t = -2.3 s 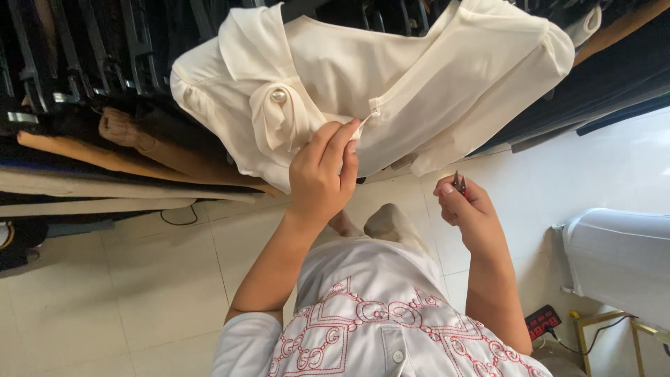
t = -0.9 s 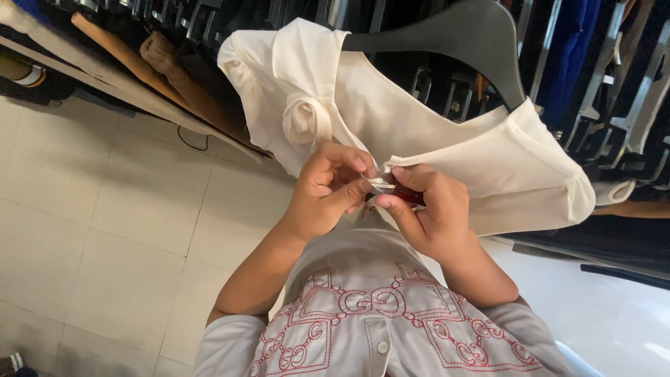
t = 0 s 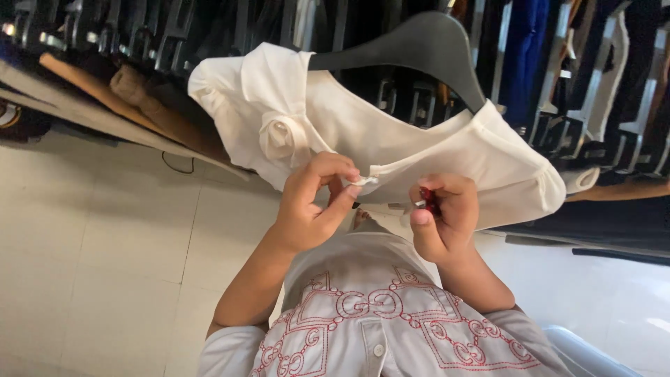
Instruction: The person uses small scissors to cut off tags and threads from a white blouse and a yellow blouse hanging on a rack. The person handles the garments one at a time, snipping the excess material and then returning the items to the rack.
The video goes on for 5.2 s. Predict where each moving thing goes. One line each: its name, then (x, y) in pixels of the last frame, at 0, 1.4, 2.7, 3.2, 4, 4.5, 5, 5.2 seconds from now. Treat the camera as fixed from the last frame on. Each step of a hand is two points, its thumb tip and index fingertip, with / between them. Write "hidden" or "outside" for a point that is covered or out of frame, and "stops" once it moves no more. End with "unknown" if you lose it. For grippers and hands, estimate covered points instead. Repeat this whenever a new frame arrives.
white blouse on a black hanger: (366, 145) (417, 166) hidden outside outside outside outside outside
small red thread scissors: (429, 201) (514, 250) outside outside outside outside outside outside
left hand: (358, 183)/(355, 172) (420, 142)/(426, 133) unknown
right hand: (420, 211)/(425, 181) (499, 231)/(515, 225) outside outside outside outside outside outside

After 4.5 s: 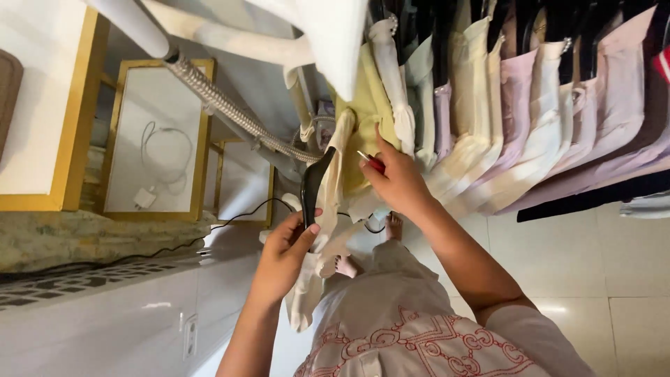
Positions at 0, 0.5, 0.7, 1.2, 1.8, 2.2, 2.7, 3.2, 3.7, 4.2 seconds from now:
white blouse on a black hanger: (322, 225) (358, 173) (369, 155) (352, 153) (377, 168) (386, 204) (381, 186) (395, 153) (379, 142) (342, 159)
yellow blouse on a black hanger: (368, 115) (368, 115) (368, 115) (368, 115) (368, 115) (368, 115) (368, 115) (368, 115) (368, 115) (345, 116)
small red thread scissors: (373, 162) (418, 162) (425, 156) (422, 165) (465, 154) (456, 95) (415, 109) (389, 121) (400, 111) (346, 91)
left hand: (314, 227)/(319, 214) (353, 121)/(354, 114) (347, 86)/(350, 81) (312, 93)/(311, 81) (359, 134)/(352, 137) (378, 182)/(373, 169) (357, 151)/(353, 170) (362, 76)/(365, 90) (331, 55)/(317, 49) (313, 97)/(294, 84)
right hand: (364, 168)/(374, 131) (409, 163)/(412, 133) (414, 158)/(415, 127) (414, 168)/(402, 142) (442, 163)/(424, 141) (431, 99)/(417, 72) (387, 127)/(384, 87) (390, 130)/(384, 101) (404, 115)/(389, 94) (330, 88)/(335, 50)

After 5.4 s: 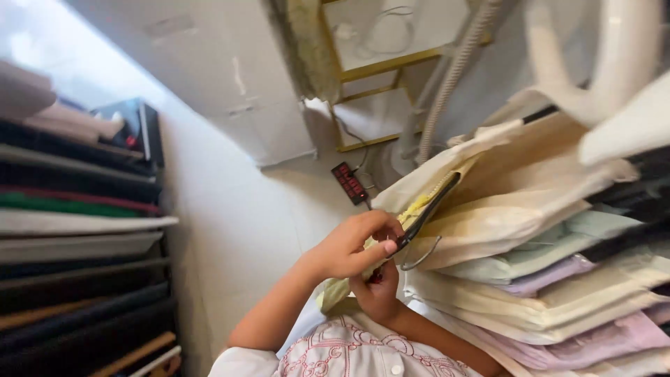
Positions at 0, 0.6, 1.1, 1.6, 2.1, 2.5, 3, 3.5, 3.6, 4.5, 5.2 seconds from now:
yellow blouse on a black hanger: (396, 232) outside outside outside outside outside outside outside outside outside outside
small red thread scissors: (375, 276) outside outside outside outside outside outside outside outside outside outside
left hand: (392, 245)/(399, 241) outside outside outside outside outside outside outside outside outside outside
right hand: (355, 270)/(365, 262) outside outside outside outside outside outside outside outside outside outside

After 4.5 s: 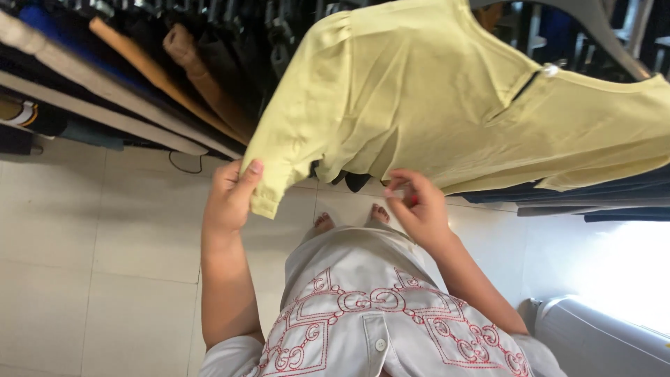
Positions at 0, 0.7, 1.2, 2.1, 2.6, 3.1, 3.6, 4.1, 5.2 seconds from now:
yellow blouse on a black hanger: (450, 105) (416, 125) (434, 131) (429, 133) (436, 129) (443, 134) (450, 130) (454, 132) (444, 134)
small red thread scissors: (408, 196) (334, 224) (362, 216) (357, 253) (364, 243) (352, 241) (326, 245) (357, 244) (375, 224)
left hand: (259, 161)/(263, 180) (248, 170)/(288, 165) (279, 239)/(289, 173) (271, 192)/(298, 197) (306, 232)/(291, 201) (310, 238)/(299, 185) (280, 187)/(301, 188) (286, 201)/(306, 189) (278, 201)/(287, 176)
right hand: (387, 195)/(391, 174) (301, 229)/(313, 185) (332, 219)/(331, 194) (315, 250)/(330, 231) (337, 226)/(337, 233) (323, 224)/(321, 226) (287, 240)/(303, 216) (326, 222)/(323, 222) (351, 212)/(347, 218)

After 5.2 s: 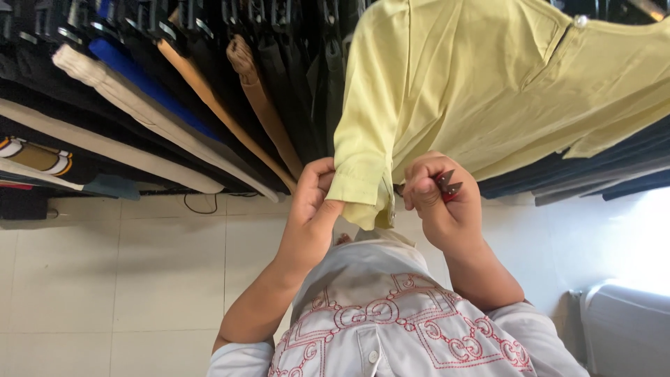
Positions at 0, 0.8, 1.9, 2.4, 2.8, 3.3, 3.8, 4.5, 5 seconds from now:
yellow blouse on a black hanger: (492, 94) (487, 93) (476, 96) (468, 96) (467, 94) (470, 99) (473, 104) (451, 98) (451, 98)
small red thread scissors: (445, 186) (388, 195) (402, 191) (427, 188) (442, 181) (461, 166) (542, 133) (523, 128) (462, 154)
left hand: (339, 186)/(342, 164) (313, 173)/(335, 161) (292, 156)/(327, 160) (296, 153)/(327, 156) (294, 150)/(323, 154) (289, 150)/(312, 139) (302, 162)/(320, 142) (452, 184)/(429, 141) (437, 192)/(434, 188)
right hand: (421, 177)/(412, 189) (365, 197)/(362, 210) (378, 191)/(373, 199) (405, 183)/(399, 192) (420, 174)/(412, 183) (440, 158)/(432, 167) (533, 121)/(518, 131) (518, 120)/(501, 152) (447, 148)/(445, 172)

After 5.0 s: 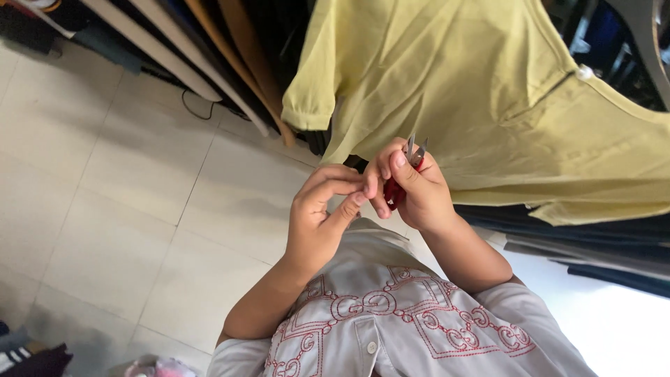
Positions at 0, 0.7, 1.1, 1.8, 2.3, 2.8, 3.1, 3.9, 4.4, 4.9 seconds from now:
yellow blouse on a black hanger: (487, 110) (487, 110) (487, 110) (487, 110) (487, 110) (484, 106) (469, 100) (483, 102) stops
small red thread scissors: (408, 165) (325, 151) (246, 158) (257, 161) (352, 173) (430, 200) (424, 191) (382, 199) (384, 186) (399, 180)
left hand: (365, 192)/(367, 187) (234, 192)/(243, 223) (182, 213)/(173, 224) (140, 215)/(123, 230) (234, 173)/(240, 179) (304, 77)/(303, 63) (296, 114)/(269, 65) (324, 185)/(321, 168) (330, 191)/(327, 175) (326, 187)/(325, 173)
right hand: (395, 153)/(386, 176) (314, 144)/(300, 149) (236, 147)/(225, 152) (248, 143)/(238, 146) (344, 164)/(329, 164) (420, 197)/(416, 189) (406, 191)/(401, 185) (347, 193)/(353, 174) (355, 168)/(350, 170) (377, 166)/(371, 174)

